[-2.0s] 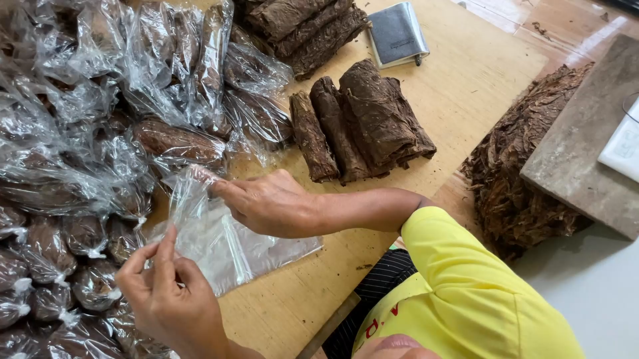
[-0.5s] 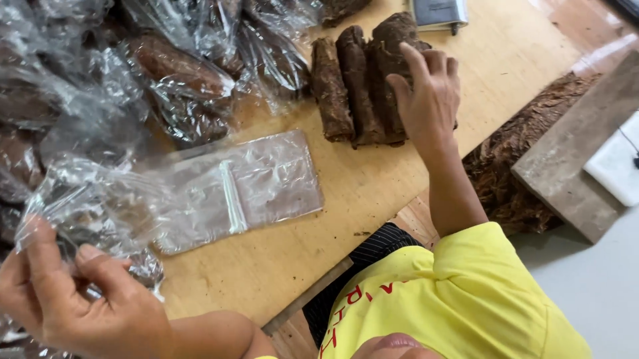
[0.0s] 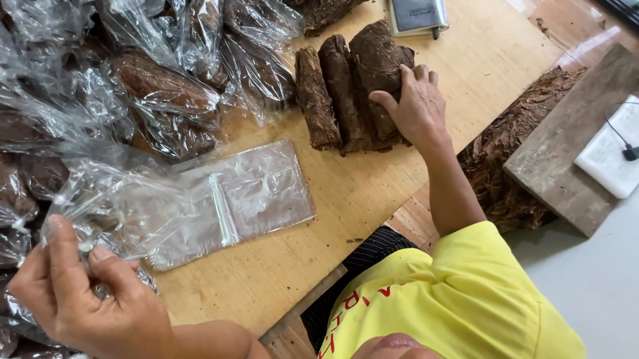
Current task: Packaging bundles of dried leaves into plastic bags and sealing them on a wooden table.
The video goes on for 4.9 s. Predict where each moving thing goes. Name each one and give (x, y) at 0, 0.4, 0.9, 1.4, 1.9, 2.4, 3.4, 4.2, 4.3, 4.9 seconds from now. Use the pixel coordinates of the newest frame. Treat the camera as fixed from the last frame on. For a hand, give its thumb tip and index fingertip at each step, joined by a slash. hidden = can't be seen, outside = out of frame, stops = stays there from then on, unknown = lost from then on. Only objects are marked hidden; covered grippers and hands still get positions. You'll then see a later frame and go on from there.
clear plastic bag: (115, 204) (138, 196) (136, 169) (102, 168) (113, 157) (146, 123) (204, 160) (216, 171) (219, 169) (223, 169)
rolled bundle of dried leaves: (379, 75) (358, 75) (209, 111) (168, 180) (195, 163) (206, 132) (169, 153) (186, 186) (189, 184) (191, 183)
left hand: (78, 253)/(56, 222) (115, 236)/(101, 197) (138, 213)/(106, 174) (138, 215)/(90, 172) (172, 185)/(164, 148) (212, 177)/(212, 145) (258, 207)/(286, 193) (152, 196)/(94, 157) (160, 195)/(107, 158) (180, 205)/(152, 179)
right hand: (370, 93)/(404, 66) (370, 96)/(378, 76) (237, 146)/(212, 88) (213, 187)/(167, 194) (227, 178)/(179, 166) (229, 137)/(203, 110) (186, 180)/(138, 134) (207, 193)/(163, 166) (211, 194)/(168, 169) (215, 187)/(169, 154)

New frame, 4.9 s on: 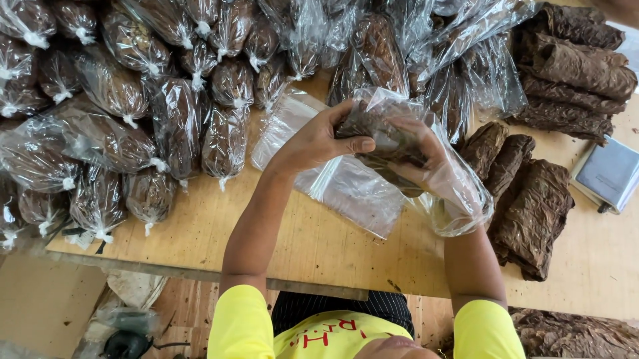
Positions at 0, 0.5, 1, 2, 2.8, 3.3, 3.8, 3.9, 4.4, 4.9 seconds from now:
clear plastic bag: (419, 158) (420, 163) (406, 124) (425, 83) (448, 100) (453, 119) (459, 169) (431, 201) (393, 224) (405, 240)
rolled bundle of dried leaves: (384, 145) (387, 151) (380, 117) (400, 93) (396, 106) (436, 120) (446, 171) (424, 207) (384, 233) (399, 248)
left hand: (373, 152)/(376, 120) (381, 165)/(382, 133) (364, 130)/(350, 112) (354, 107)/(352, 99) (368, 118)/(354, 105) (392, 123)/(389, 114) (386, 172)/(411, 123) (396, 201)/(431, 142) (432, 245)/(434, 230) (436, 243)/(440, 238)
right hand: (387, 160)/(393, 114) (389, 173)/(387, 129) (422, 170)/(422, 102) (493, 134)/(434, 79) (620, 145)/(565, 64) (539, 105)/(522, 96) (545, 127)/(524, 128) (467, 160)/(458, 155) (415, 181)/(409, 171) (428, 186)/(420, 184)

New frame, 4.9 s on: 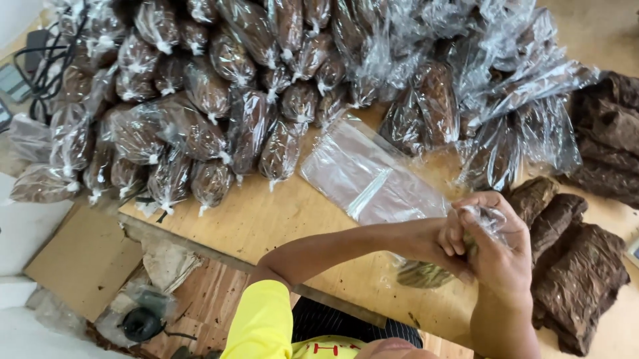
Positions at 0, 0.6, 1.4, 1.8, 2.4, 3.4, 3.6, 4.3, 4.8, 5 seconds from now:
clear plastic bag: (434, 264) (431, 280) (405, 244) (394, 273) (438, 248) (468, 252) (481, 254) (396, 258) (376, 249) (421, 247)
rolled bundle of dried leaves: (427, 270) (427, 285) (398, 253) (384, 277) hidden hidden hidden (388, 262) (359, 249) hidden
left hand: (465, 276)/(470, 272) (484, 270)/(482, 286) (448, 209)/(430, 238) (454, 245)/(437, 266) (439, 258)/(410, 255) (455, 256)/(445, 245) (461, 253)/(435, 250) (452, 234)/(422, 259) (434, 254)/(398, 256) (415, 262)/(388, 245)
right hand: (465, 214)/(458, 211) (516, 208)/(504, 212) (589, 291)/(586, 272) (415, 284)/(427, 222) (465, 253)/(456, 239) (427, 255)/(435, 224) (464, 249)/(455, 235) (431, 256)/(415, 237) (459, 231)/(445, 223) (458, 262)/(447, 251)

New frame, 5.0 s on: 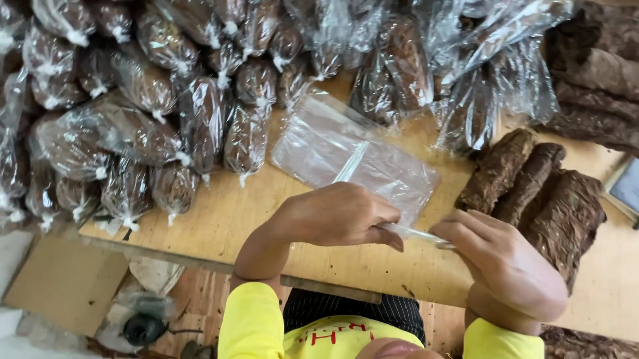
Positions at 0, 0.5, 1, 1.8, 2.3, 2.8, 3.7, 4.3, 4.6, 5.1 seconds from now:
clear plastic bag: (404, 232) (417, 225) (410, 197) (410, 184) (479, 91) (423, 156) (459, 262) (455, 230) (435, 215) (406, 218)
rolled bundle of dried leaves: hidden hidden hidden hidden (470, 96) (467, 154) (461, 266) (456, 232) (435, 218) (404, 220)
left hand: (400, 252)/(370, 235) (407, 241)/(399, 236) (407, 201)/(406, 185) (393, 183)/(400, 175) (420, 143)/(408, 137) (424, 165)/(415, 159) (420, 204)/(416, 199) (433, 206)/(429, 200) (418, 180)/(434, 179) (410, 157)/(404, 166)
right hand: (444, 242)/(432, 232) (486, 228)/(481, 232) (456, 198)/(447, 190) (463, 181)/(462, 184) (415, 149)/(417, 154) (440, 185)/(425, 181) (451, 234)/(452, 216) (459, 215)/(460, 201) (440, 195)/(449, 187) (433, 169)/(436, 165)

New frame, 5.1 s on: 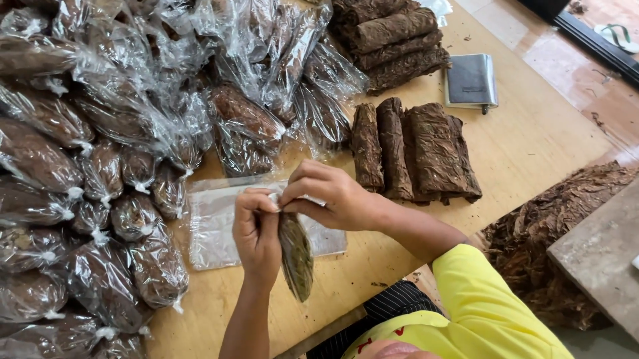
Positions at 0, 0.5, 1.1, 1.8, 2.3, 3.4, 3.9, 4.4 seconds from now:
clear plastic bag: (296, 251) (292, 239) (277, 256) (277, 255) (277, 252) (290, 213) (248, 154) (255, 156)
rolled bundle of dried leaves: (296, 254) (293, 242) (278, 258) (278, 257) (278, 253) (289, 217) (249, 156) (258, 157)
left hand: (269, 202)/(270, 212) (266, 193)/(234, 169) (284, 199)/(271, 192) (276, 191)/(274, 183) (276, 191)/(273, 178) (219, 177)/(219, 182) (163, 184)/(166, 190) (228, 167)/(209, 157)
right hand: (281, 205)/(280, 200) (284, 193)/(284, 193) (286, 191)/(286, 189) (285, 187)/(284, 182) (285, 171)/(284, 161) (274, 201)/(255, 174) (307, 133)/(300, 124) (296, 127)/(289, 123)

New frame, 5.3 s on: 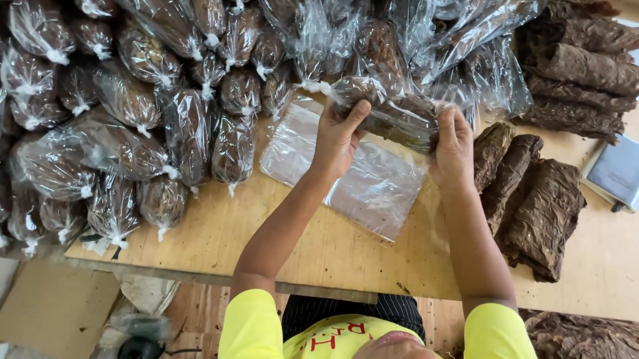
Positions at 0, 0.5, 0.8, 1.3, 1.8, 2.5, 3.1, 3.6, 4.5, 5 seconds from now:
clear plastic bag: (389, 113) (390, 112) (374, 101) (371, 98) (374, 117) (371, 94) (405, 138) (410, 190) hidden hidden
rolled bundle of dried leaves: (389, 115) (390, 114) (374, 104) (370, 101) (374, 121) (371, 97) (402, 142) (407, 192) hidden hidden
left hand: (368, 105)/(354, 93) (370, 100)/(361, 87) (373, 110)/(367, 91) (375, 114)/(356, 82) (377, 114)/(358, 81) (376, 123)/(369, 113) (391, 173)/(391, 148) (399, 202)/(395, 195) (405, 254)/(438, 218) (506, 310)/(493, 280)
right hand: (450, 110)/(435, 111) (405, 124)/(420, 111) (384, 150)/(373, 130) (400, 126)/(407, 122) (377, 158)/(385, 138) (394, 137)/(403, 116) (413, 139)/(427, 111) (481, 166)/(507, 127) (593, 225)/(577, 235) unknown

